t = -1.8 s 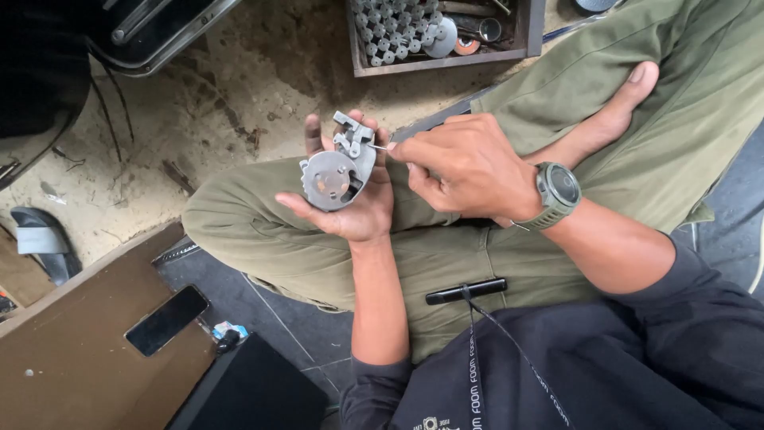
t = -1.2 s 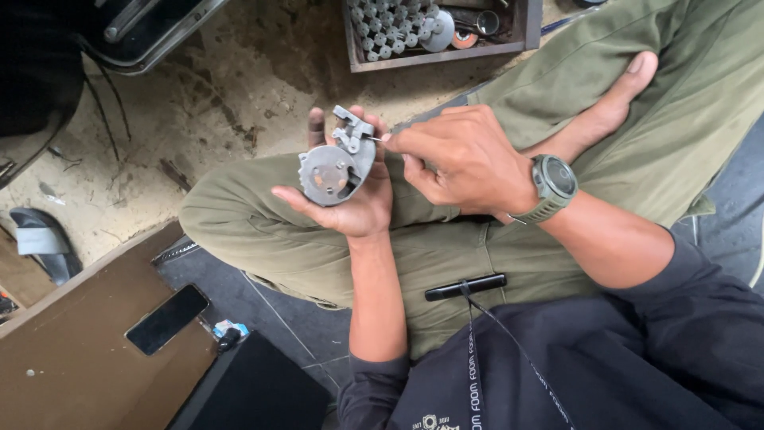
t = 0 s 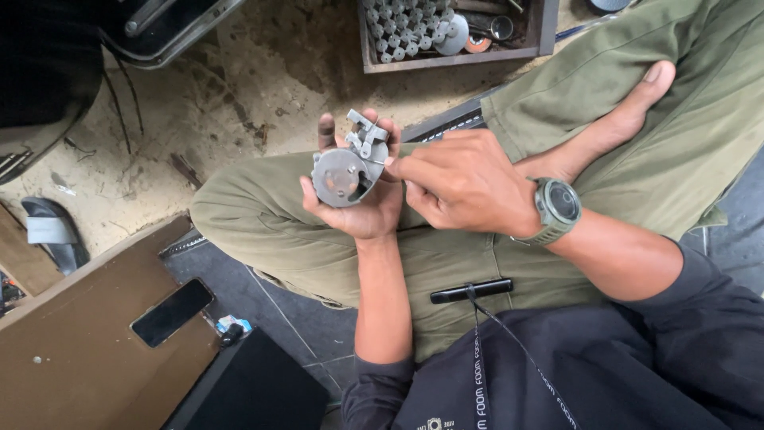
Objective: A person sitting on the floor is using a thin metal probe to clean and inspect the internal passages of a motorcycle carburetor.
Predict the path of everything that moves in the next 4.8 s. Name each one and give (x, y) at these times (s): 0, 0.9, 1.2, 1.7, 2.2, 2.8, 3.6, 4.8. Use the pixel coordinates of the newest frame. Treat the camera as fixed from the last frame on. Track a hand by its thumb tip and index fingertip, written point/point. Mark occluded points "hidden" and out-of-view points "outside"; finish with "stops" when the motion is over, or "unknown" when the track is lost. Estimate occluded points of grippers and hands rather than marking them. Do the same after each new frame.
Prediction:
grey metal assembly with round toothed disc: (350, 165) (344, 172) (352, 178) (359, 178) (362, 177) (377, 176) (388, 224) (386, 248)
thin metal probe: (383, 164) (380, 169) (378, 170) (382, 168) (382, 164) (408, 187) (449, 222) (453, 229)
left hand: (299, 180)/(324, 119) (286, 194)/(315, 119) (308, 212)/(340, 133) (323, 203)/(335, 115) (317, 212)/(329, 124) (326, 206)/(347, 125) (340, 254)/(355, 168) (333, 276)/(346, 220)
right hand: (408, 172)/(410, 184) (395, 175)/(409, 186) (406, 176)/(395, 181) (413, 168)/(390, 172) (411, 166)/(400, 177) (417, 164)/(416, 177) (456, 221)/(456, 220) (466, 223)/(453, 232)

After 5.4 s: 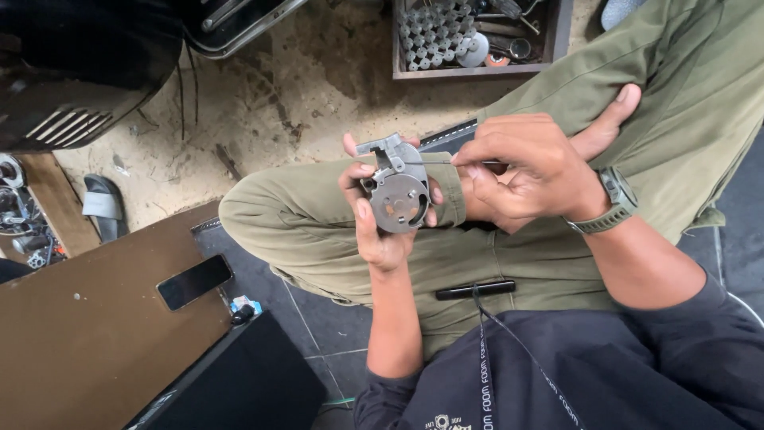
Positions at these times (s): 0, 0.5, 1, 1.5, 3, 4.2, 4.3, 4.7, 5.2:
grey metal assembly with round toothed disc: (396, 186) (393, 174) (390, 168) (390, 169) (375, 171) (382, 177) stops
thin metal probe: (454, 162) (447, 128) (417, 126) (416, 124) (445, 129) (443, 166) (452, 158) (450, 165) (456, 155)
left hand: (354, 200)/(365, 167) (360, 184)/(368, 156) (361, 178)/(372, 160) (362, 179)/(375, 159) (334, 206)/(356, 141) (332, 206)/(342, 135) (333, 205)/(338, 137) (336, 203)/(340, 137) (323, 203)/(333, 142)
right hand: (467, 157)/(457, 165) (477, 137)/(453, 138) (403, 205)/(402, 150) (397, 208)/(402, 149) (451, 209)/(439, 128) (432, 170)/(425, 164) (434, 159)/(432, 152) (432, 167)/(429, 161) (450, 154)/(429, 152)

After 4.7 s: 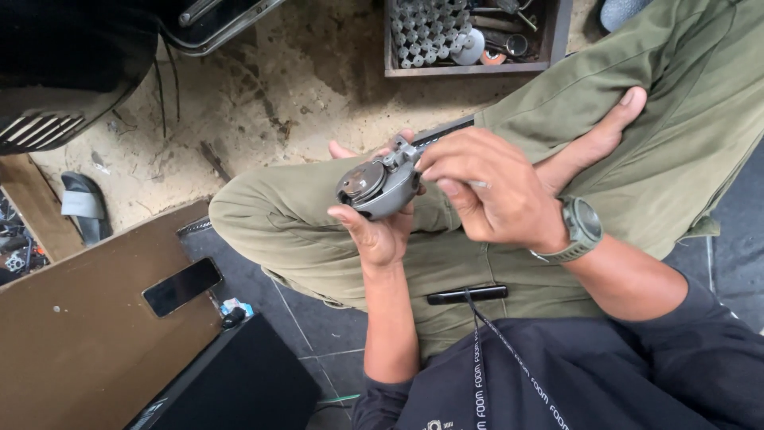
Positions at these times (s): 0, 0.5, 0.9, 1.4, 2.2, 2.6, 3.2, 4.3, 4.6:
grey metal assembly with round toothed disc: (380, 183) (379, 178) (376, 171) (375, 169) (376, 161) (371, 158) (360, 161) (317, 145) (314, 141)
thin metal probe: (454, 178) (462, 171) (473, 191) (452, 201) (451, 172) (450, 173) (452, 169) (436, 162) (424, 157)
left hand: (330, 213)/(333, 137) (316, 210)/(325, 142) (324, 194)/(364, 128) (340, 184)/(378, 137) (357, 185)/(390, 128) (351, 181)/(382, 125) (353, 191)/(366, 129) (303, 191)/(318, 107) (253, 209)/(328, 112)
right hand: (435, 180)/(431, 175) (455, 170)/(431, 165) (456, 189)/(429, 177) (429, 192)/(419, 183) (435, 171)/(429, 166) (439, 171)/(428, 168) (435, 168)/(423, 163) (418, 162)/(401, 154) (402, 166)/(390, 158)

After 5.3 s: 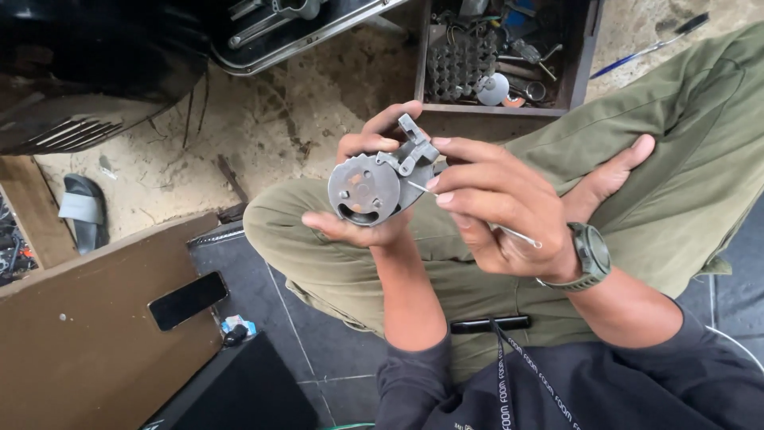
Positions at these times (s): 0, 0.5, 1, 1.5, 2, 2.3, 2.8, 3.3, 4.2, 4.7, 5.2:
thin metal probe: (473, 213) (486, 217) (483, 220) (476, 207) (457, 210) (461, 206) (453, 220) (450, 225) (462, 217) (466, 207) (453, 198)
left hand: (301, 219)/(393, 152) (316, 219)/(396, 153) (318, 212)/(396, 151) (343, 203)/(395, 156) (344, 197)/(392, 152) (343, 199)/(395, 155) (341, 207)/(389, 165) (335, 209)/(383, 166) (328, 215)/(386, 170) (325, 205)/(386, 168) (325, 203)/(381, 166)
right hand: (444, 206)/(445, 201) (459, 207)/(455, 202) (460, 215)/(448, 207) (462, 204)/(446, 195) (441, 207)/(435, 200) (447, 202)/(450, 191) (439, 210)/(430, 209) (436, 215)/(427, 214) (451, 209)/(439, 206) (456, 199)/(444, 198) (442, 186)/(437, 191)

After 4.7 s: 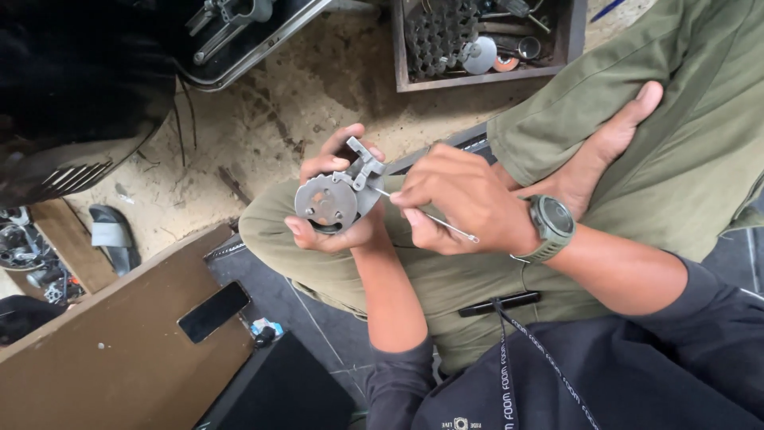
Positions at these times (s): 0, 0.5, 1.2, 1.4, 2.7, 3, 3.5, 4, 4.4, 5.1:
grey metal assembly with round toothed disc: (339, 192) (343, 190) (342, 184) (341, 186) (346, 182) stops
thin metal probe: (424, 213) (414, 200) (412, 195) (413, 196) (408, 202) (411, 202) (419, 201) (418, 207) (416, 206) (412, 205)
left hand: (289, 221)/(346, 172) (294, 216)/(346, 168) (289, 208)/(346, 162) (284, 210)/(345, 164) (288, 205)/(350, 160) (292, 209)/(354, 161) (292, 209)/(356, 163) (296, 209)/(361, 165) (294, 206)/(362, 165) (290, 203)/(360, 164)
right hand: (410, 206)/(401, 203) (399, 190)/(397, 194) (398, 188)/(398, 191) (396, 189)/(396, 192) (392, 193)/(390, 197) (398, 191)/(392, 196) (404, 193)/(399, 198) (404, 194)/(402, 202) (402, 196)/(400, 203) (395, 199)/(396, 206)

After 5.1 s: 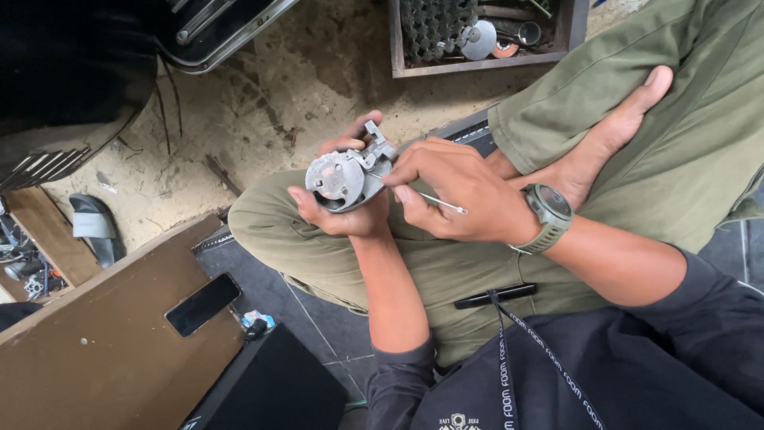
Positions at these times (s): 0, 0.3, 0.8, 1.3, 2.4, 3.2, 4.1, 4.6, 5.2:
grey metal assembly with round toothed disc: (349, 172) (347, 172) (348, 167) (348, 168) (343, 183) (343, 186) (354, 189) (365, 180) (352, 167)
thin metal probe: (415, 192) (415, 192) (413, 192) (410, 200) (421, 206) (417, 204) (482, 177) (456, 137) (439, 134)
left hand: (287, 191)/(360, 150) (287, 191)/(360, 150) (286, 186)/(355, 145) (286, 188)/(357, 147) (286, 209)/(349, 160) (292, 210)/(348, 164) (315, 228)/(318, 142) (305, 204)/(339, 144) (303, 189)/(328, 138)
right hand: (397, 186)/(398, 193) (398, 185)/(397, 191) (398, 184)/(394, 186) (393, 190)/(395, 192) (402, 200)/(404, 196) (403, 205)/(400, 204) (459, 173)/(442, 172) (438, 138)/(416, 135) (418, 153)/(402, 128)

